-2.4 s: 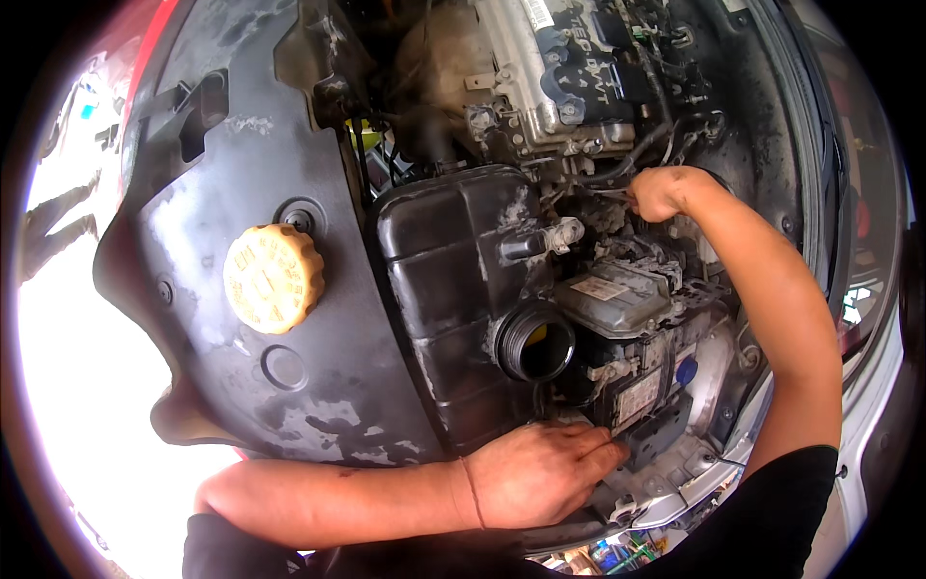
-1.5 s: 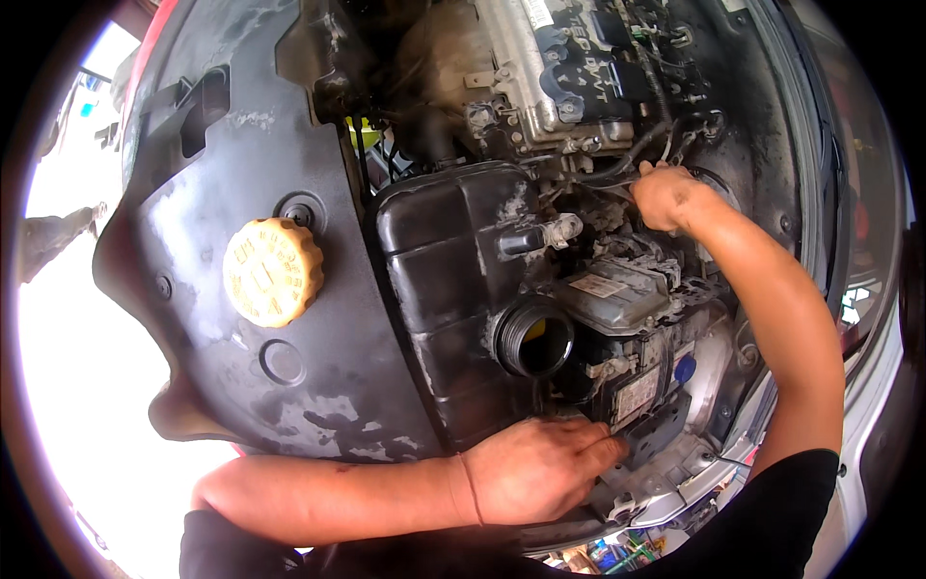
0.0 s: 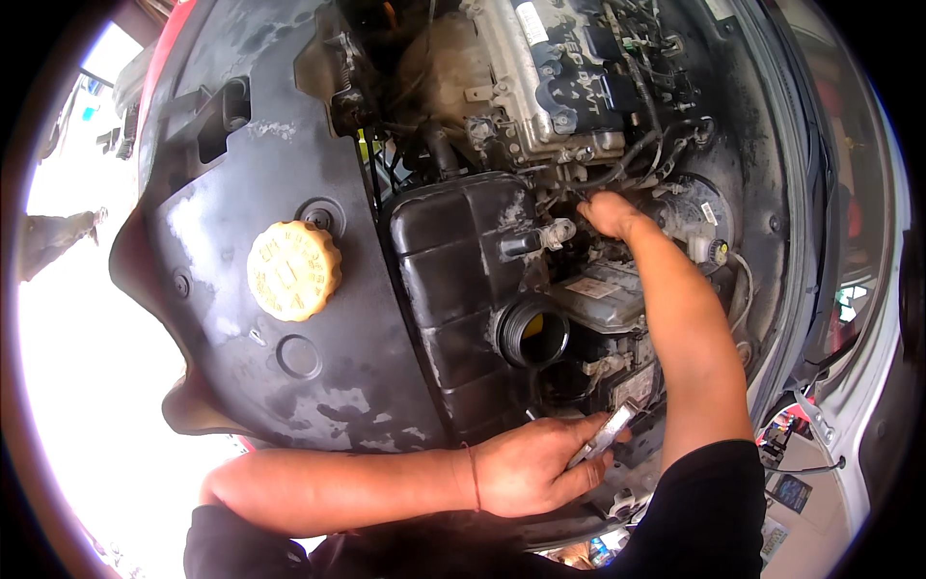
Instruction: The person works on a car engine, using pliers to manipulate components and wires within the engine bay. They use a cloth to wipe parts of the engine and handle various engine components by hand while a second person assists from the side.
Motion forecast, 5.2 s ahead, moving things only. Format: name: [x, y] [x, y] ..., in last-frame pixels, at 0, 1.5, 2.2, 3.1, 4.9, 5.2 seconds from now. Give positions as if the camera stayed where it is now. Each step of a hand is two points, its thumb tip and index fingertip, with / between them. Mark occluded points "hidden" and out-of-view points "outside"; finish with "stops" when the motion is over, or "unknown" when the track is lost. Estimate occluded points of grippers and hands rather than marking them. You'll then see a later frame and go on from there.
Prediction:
red-handled metal pliers: [602, 437] [605, 454] [603, 451] [604, 454] [615, 452] [618, 451]
black rubber coolant hose: [582, 204] [584, 208] [590, 212] [585, 212] [589, 219] [595, 219]
left hand: [603, 466]/[620, 436] [599, 482]/[612, 436] [591, 474]/[616, 441] [595, 474]/[615, 442] [593, 482]/[615, 437] [594, 482]/[615, 439]

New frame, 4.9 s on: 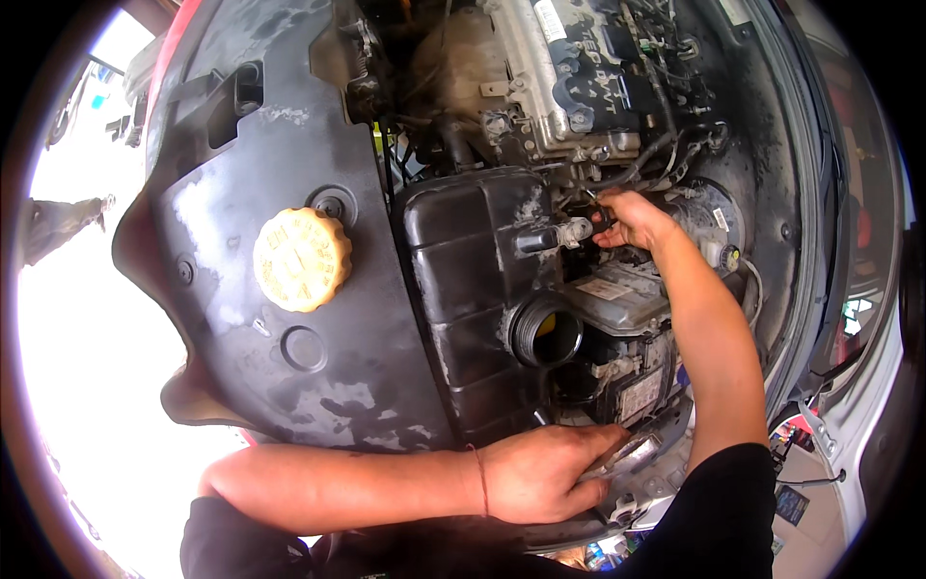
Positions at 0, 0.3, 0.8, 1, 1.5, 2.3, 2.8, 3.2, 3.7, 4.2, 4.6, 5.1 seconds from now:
red-handled metal pliers: [622, 456] [626, 455] [630, 458] [633, 459] [634, 458] [617, 460] [593, 465] [609, 458] [608, 456] [590, 429] [587, 410] [592, 442]
left hand: [599, 485]/[623, 440] [600, 485]/[623, 442] [598, 491]/[629, 444] [597, 492]/[629, 442] [598, 493]/[630, 440] [591, 492]/[624, 444] [593, 480]/[621, 447] [596, 479]/[625, 442] [596, 475]/[624, 442] [586, 463]/[595, 446] [594, 454]/[604, 436] [593, 470]/[622, 438]
right hand: [600, 197]/[594, 203] [602, 199]/[597, 208] [601, 198]/[597, 206] [602, 197]/[598, 204] [600, 197]/[596, 204] [597, 196]/[593, 204] [591, 196]/[589, 205] [596, 212]/[591, 203] [594, 207]/[591, 194] [586, 214]/[586, 223] [585, 210]/[590, 215] [580, 203]/[585, 212]

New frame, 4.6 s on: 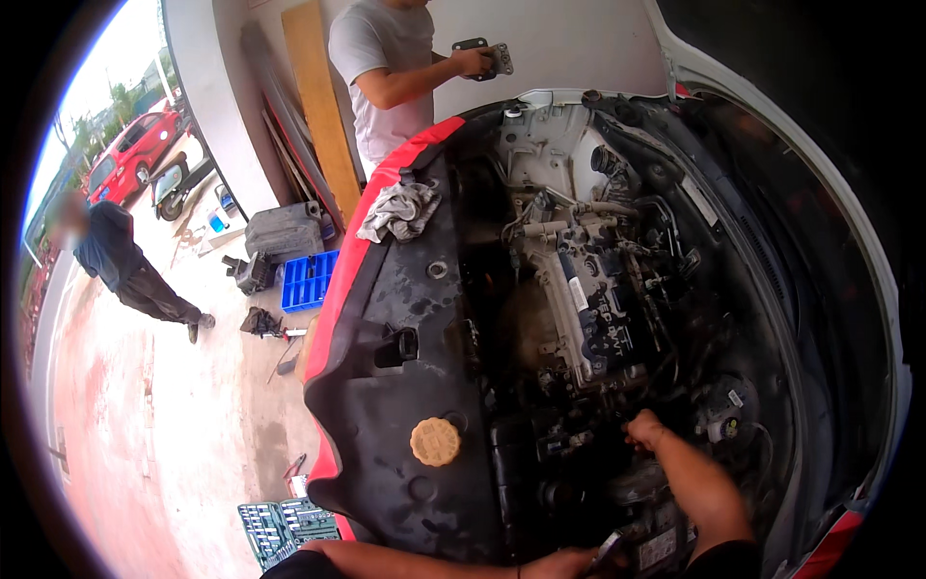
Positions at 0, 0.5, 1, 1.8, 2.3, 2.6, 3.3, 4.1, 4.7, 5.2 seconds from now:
red-handled metal pliers: [602, 551] [602, 568] [613, 563] [584, 534] [660, 510] [697, 426] [651, 433] [643, 428] stops
black rubber coolant hose: [627, 430] [623, 423] [644, 421] hidden hidden hidden hidden hidden hidden hidden
left hand: outside/[617, 570] outside/[626, 564] outside/[625, 566] [601, 541]/[622, 534] [670, 534]/[659, 510] [650, 578]/[659, 536] [647, 575]/[655, 549] [641, 578]/[651, 557] stops
right hand: [621, 426]/[625, 430] [615, 422]/[620, 428] [643, 416]/[649, 420] [671, 493]/[680, 471] [646, 554]/[664, 534] [720, 460]/[712, 445] [676, 449]/[686, 455] [670, 455]/[684, 458] [668, 456]/[681, 458] [666, 453]/[682, 450]

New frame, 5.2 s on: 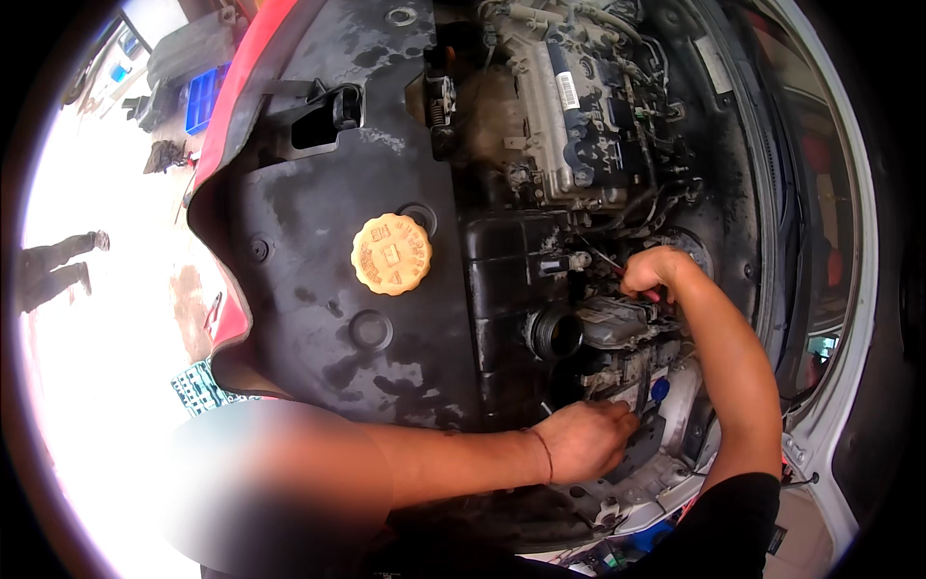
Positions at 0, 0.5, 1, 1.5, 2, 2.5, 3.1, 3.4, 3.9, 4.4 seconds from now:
right hand: [633, 297]/[648, 299] [637, 296]/[650, 299] [635, 293]/[651, 297] [642, 287]/[632, 276] [636, 289]/[645, 290] [637, 298]/[653, 301] [641, 296]/[652, 300] [643, 294]/[639, 294] [638, 300]/[650, 305] [640, 299]/[649, 306]

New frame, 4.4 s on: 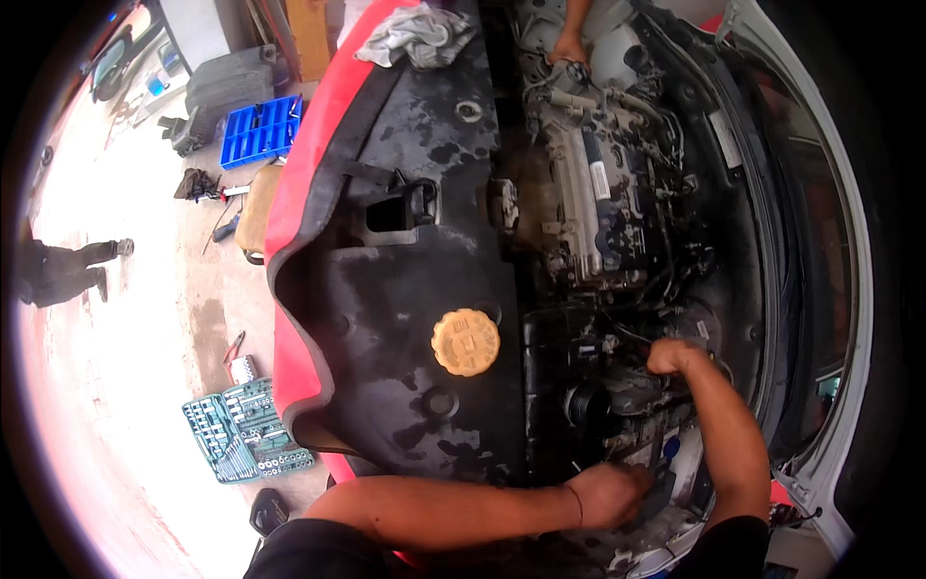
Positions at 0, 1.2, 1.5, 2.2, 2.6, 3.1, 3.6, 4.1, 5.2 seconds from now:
red-handled metal pliers: [638, 340] [635, 336] [635, 337] [642, 338] [643, 332] [640, 328] [641, 324] [636, 310] [632, 412]
left hand: [632, 503]/[643, 485] [633, 504]/[640, 487] [632, 503]/[639, 487] [632, 505]/[639, 488] [627, 510]/[637, 493] [619, 514]/[631, 494] [619, 513]/[630, 496] [613, 514]/[632, 491] [627, 443]/[624, 424]
right hand: [655, 367]/[663, 373] [653, 370]/[670, 373] [653, 369]/[671, 371] [660, 351]/[658, 354] [665, 353]/[662, 343] [663, 350]/[667, 348] [669, 340]/[662, 328] [653, 331]/[651, 314] [611, 515]/[644, 481]

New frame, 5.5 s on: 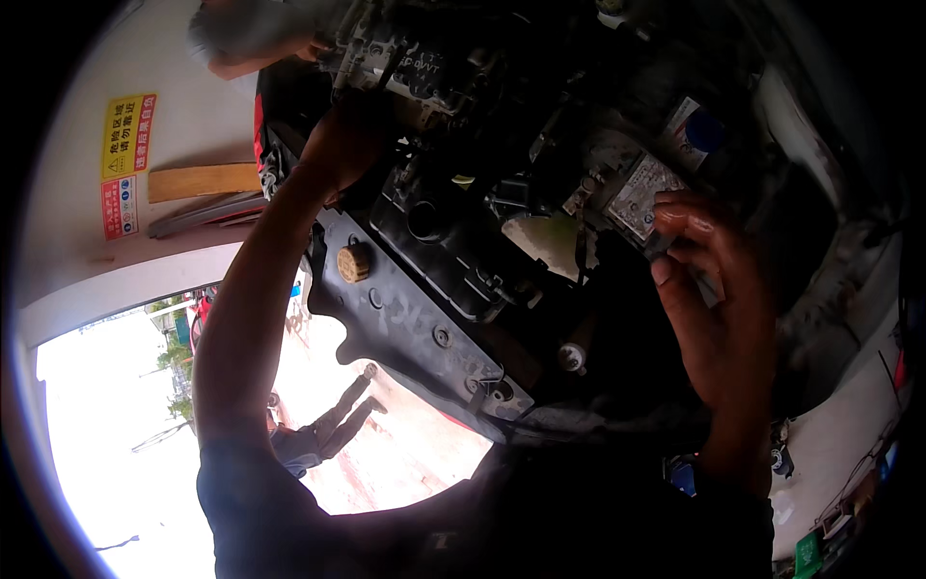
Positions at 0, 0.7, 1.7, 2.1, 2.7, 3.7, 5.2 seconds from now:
red-handled metal pliers: [352, 84] [504, 14] [511, 20] [516, 17] [533, 9] [507, 28] outside
left hand: [371, 135]/[384, 117] [485, 58]/[508, 47] [481, 72]/[507, 65] [481, 69]/[508, 63] [494, 58]/[517, 51] [500, 74]/[515, 56] [480, 285]/[479, 197]
right hand: [662, 266]/[672, 211] [655, 277]/[661, 230] [640, 296]/[644, 253] [631, 303]/[640, 262] [630, 311]/[634, 264] [631, 314]/[637, 264] [558, 156]/[526, 101]

